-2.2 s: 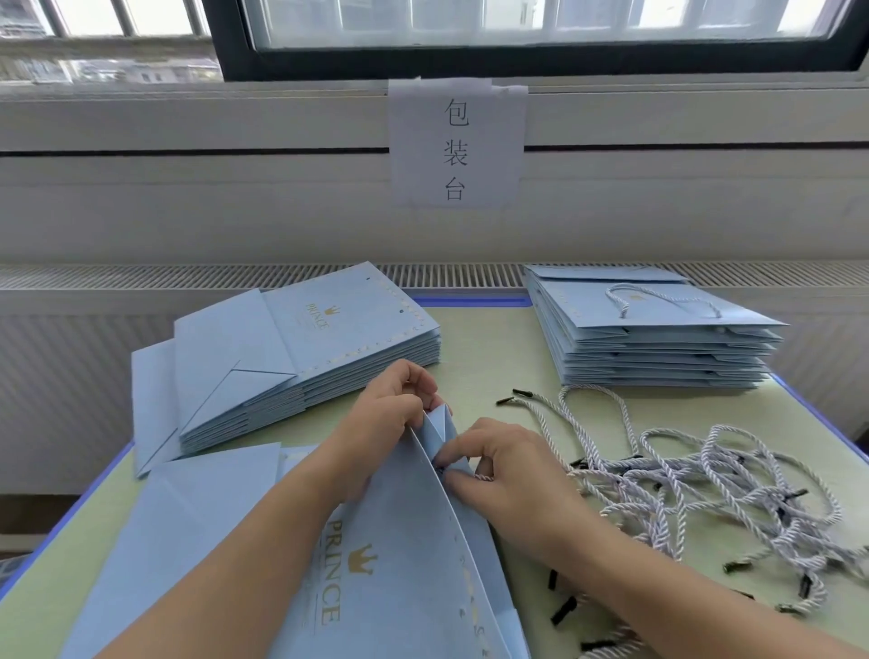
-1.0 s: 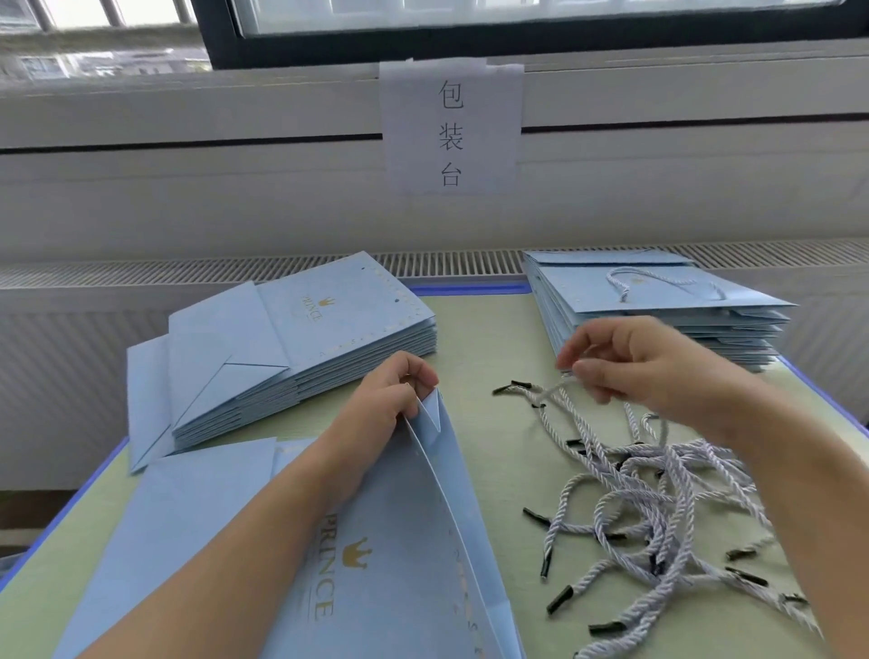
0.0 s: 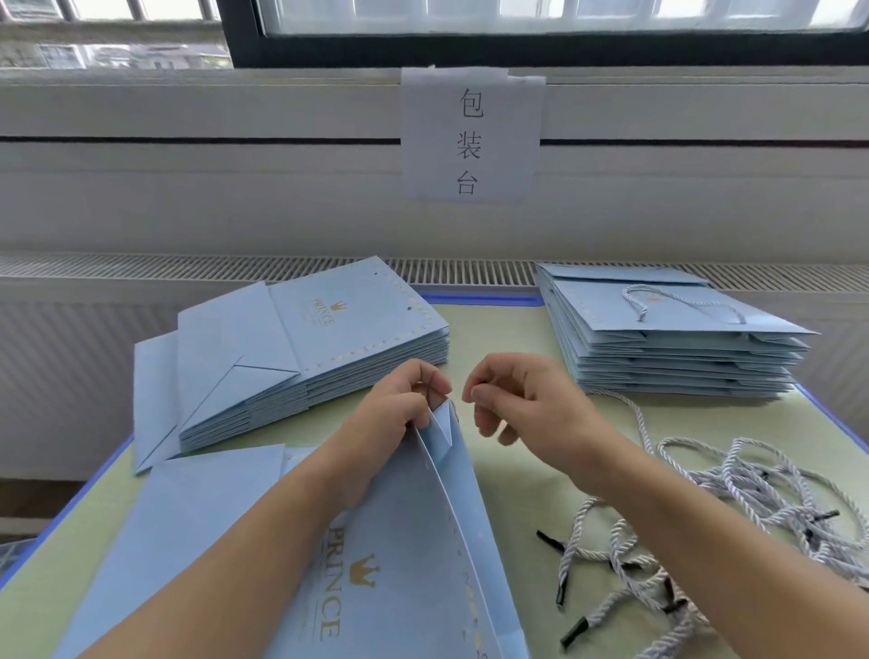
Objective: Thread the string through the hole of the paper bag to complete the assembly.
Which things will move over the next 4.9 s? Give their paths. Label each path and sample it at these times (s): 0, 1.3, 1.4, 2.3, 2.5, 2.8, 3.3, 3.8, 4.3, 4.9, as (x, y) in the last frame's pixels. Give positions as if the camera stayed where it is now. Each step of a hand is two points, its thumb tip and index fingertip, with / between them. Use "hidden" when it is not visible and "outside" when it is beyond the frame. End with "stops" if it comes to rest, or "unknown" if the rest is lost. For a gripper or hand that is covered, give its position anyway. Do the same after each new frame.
white twisted cord with black tips: (543, 428) (521, 472) (521, 472) (514, 471) (514, 477) (509, 487) (513, 480) (513, 475) (512, 455) (581, 392)
left hand: (423, 426)/(450, 397) (419, 427)/(444, 393) (419, 428)/(444, 393) (410, 431)/(440, 393) (411, 431)/(441, 393) (415, 427)/(437, 388) stops
right hand: (473, 389)/(462, 403) (453, 449)/(454, 462) (453, 449)/(453, 462) (439, 455)/(436, 459) (458, 448)/(458, 442) (446, 469)/(434, 475) (428, 472)/(423, 478) (427, 479)/(412, 477) (436, 466)/(461, 423) (561, 390)/(537, 379)

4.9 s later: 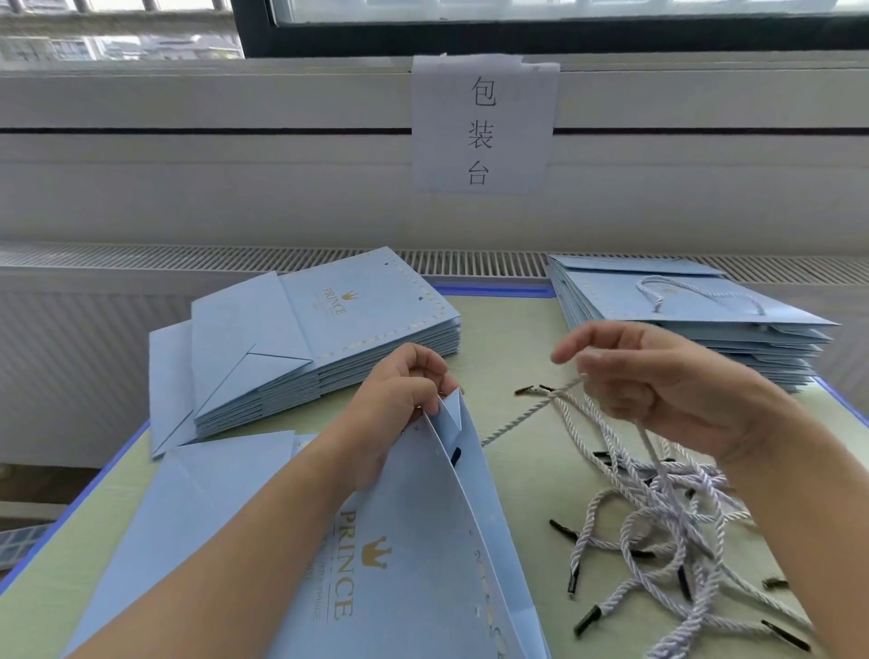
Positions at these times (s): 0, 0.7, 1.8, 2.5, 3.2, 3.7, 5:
white twisted cord with black tips: (597, 380) (585, 407) (544, 478) (570, 498) (533, 503) (536, 516) (537, 526)
left hand: (430, 411)/(450, 376) (418, 411)/(442, 376) (408, 398)/(429, 367) (403, 404)/(427, 363) (407, 400)/(429, 364) stops
right hand: (577, 378)/(552, 368) (618, 330)/(596, 360) (510, 506)/(501, 530) (480, 576)/(462, 575) (485, 583)/(484, 532) (493, 572)/(459, 511) (486, 537)/(487, 541)

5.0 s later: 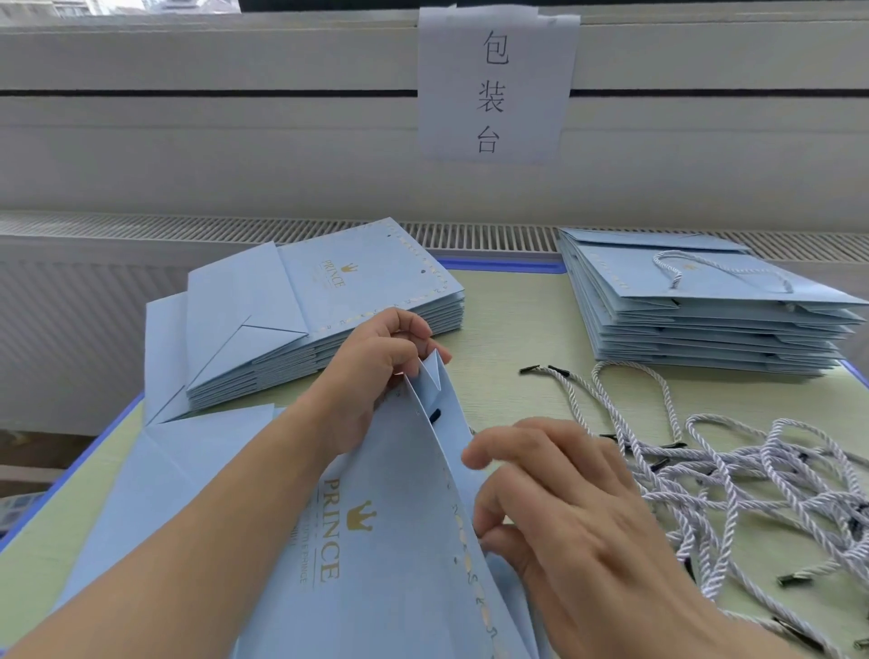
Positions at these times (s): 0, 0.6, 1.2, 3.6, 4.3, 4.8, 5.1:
light blue paper bag: (327, 524) (326, 525) (327, 524) (361, 575) (329, 539) (331, 531) (331, 531)
white twisted cord with black tips: (536, 510) (551, 484) (562, 379) (530, 531) (425, 489) (412, 493) (402, 481)
white twisted cord with black tips: hidden hidden hidden hidden (630, 434) (620, 435) (590, 438)
left hand: (408, 381)/(431, 342) (406, 380)/(431, 342) (403, 379)/(430, 340) (604, 531)/(565, 481) (514, 389)/(493, 395) (474, 380)/(487, 388) (462, 382)/(491, 382)
right hand: (482, 521)/(483, 525) (519, 398)/(494, 387) (572, 395)/(503, 336) (580, 506)/(519, 501) (565, 448)/(557, 456) (547, 412)/(548, 420) (513, 409)/(497, 409)

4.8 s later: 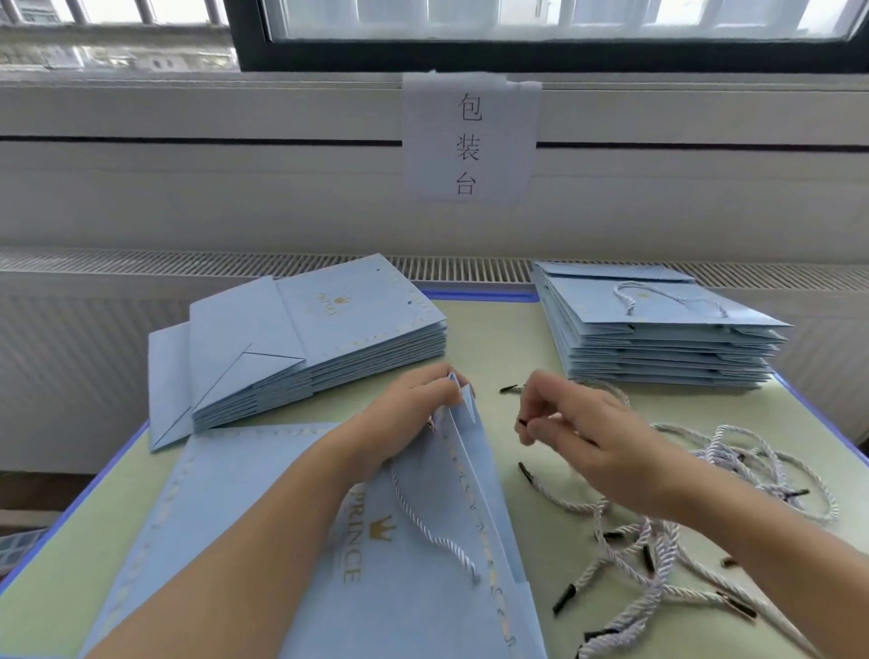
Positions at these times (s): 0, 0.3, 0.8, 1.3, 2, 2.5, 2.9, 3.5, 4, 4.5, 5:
white twisted cord with black tips: (584, 442) (561, 446) (546, 461) (545, 457) (542, 464) (536, 485) (532, 480) (527, 476) (556, 456) (577, 400) (579, 367)
left hand: (459, 399)/(471, 406) (449, 400)/(474, 400) (446, 395)/(469, 397) (446, 398)/(464, 398) (440, 411)/(466, 395) (440, 411)/(454, 387) (437, 406)/(454, 396) stops
right hand: (522, 425)/(523, 431) (494, 424)/(480, 424) (465, 440)/(455, 456) (460, 441)/(444, 445) (458, 443)/(459, 453) (473, 431)/(471, 414) (452, 457)/(422, 445) (451, 445)/(435, 453) (480, 438)/(477, 441) (528, 399)/(527, 404) (580, 364)/(556, 348)

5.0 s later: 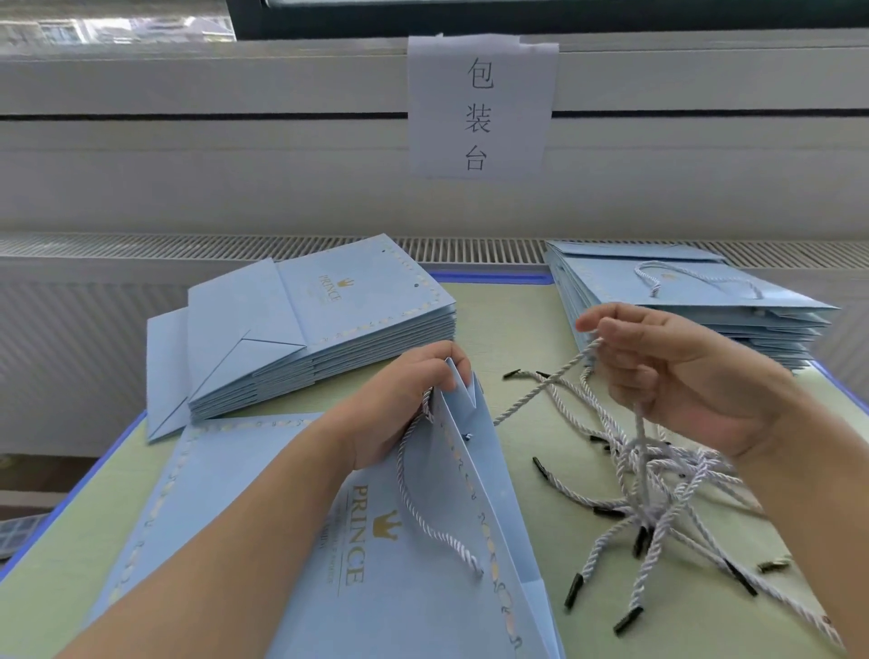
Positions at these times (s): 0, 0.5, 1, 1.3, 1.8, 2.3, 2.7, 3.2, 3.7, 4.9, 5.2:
white twisted cord with black tips: (604, 353) (630, 320) (580, 419) (589, 434) (582, 439) (565, 460) (546, 470) (569, 496) (567, 467) (549, 462) (562, 495)
left hand: (452, 393)/(469, 390) (455, 396)/(468, 391) (452, 392)/(463, 388) (451, 394)/(461, 381) (438, 387)/(452, 375) stops
right hand: (606, 351)/(577, 333) (781, 262)/(711, 261) (562, 402)/(551, 429) (540, 515)/(541, 532) (493, 549)/(476, 559) (490, 591)/(467, 542) (522, 553)/(500, 475) (528, 561)/(480, 475) (491, 595)/(424, 548) (485, 575)/(497, 583) (499, 557)/(503, 544)

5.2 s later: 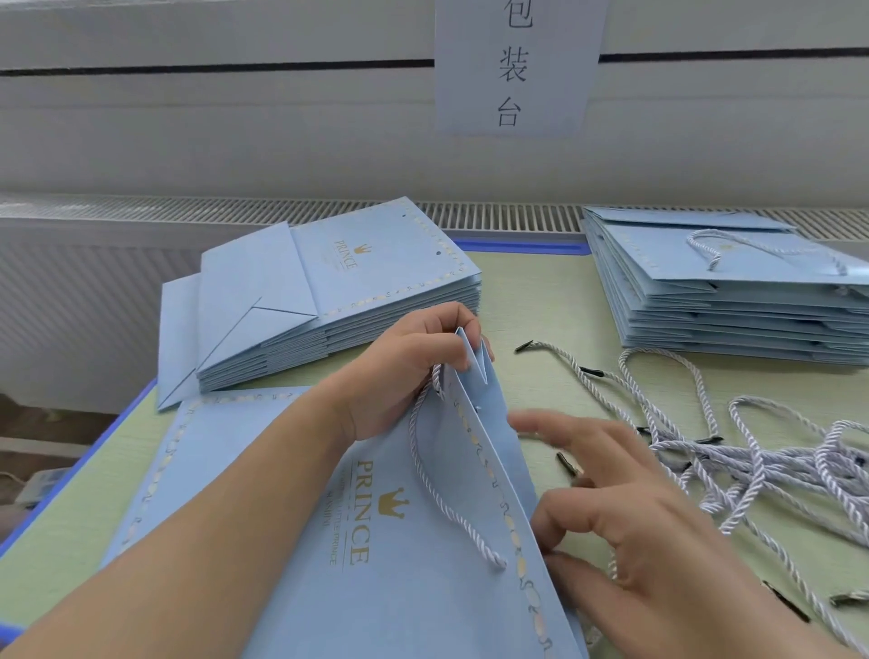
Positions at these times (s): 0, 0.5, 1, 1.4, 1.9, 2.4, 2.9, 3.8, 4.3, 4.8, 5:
light blue paper bag: (341, 515) (342, 513) (340, 513) (341, 513) (339, 511) (336, 513) (355, 504) (635, 291) (709, 102) (756, 144) (745, 213)
white twisted cord with black tips: (418, 469) (416, 462) (414, 454) (415, 455) (411, 455) (415, 446) (435, 421) (584, 287) (775, 73) stops
white twisted cord with black tips: (597, 496) (635, 517) (610, 483) (623, 362) (661, 414) (631, 409) (637, 576) (637, 576) (637, 576) hidden hidden
left hand: (464, 373)/(474, 355) (460, 368)/(469, 349) (450, 358)/(463, 336) (451, 360)/(463, 337) (464, 357)/(469, 345) (495, 320)/(488, 333) (499, 272)/(506, 281) (494, 243)/(552, 255) (597, 111)/(620, 74) (657, 165)/(673, 138) (647, 211)/(646, 207)
right hand: (521, 560)/(526, 545) (550, 478)/(501, 479) (494, 409)/(468, 330) (646, 383)/(544, 309) (588, 382)/(560, 362) (550, 387)/(530, 362) (462, 428)/(454, 436) (603, 431)/(559, 283) outside outside outside/(843, 220)

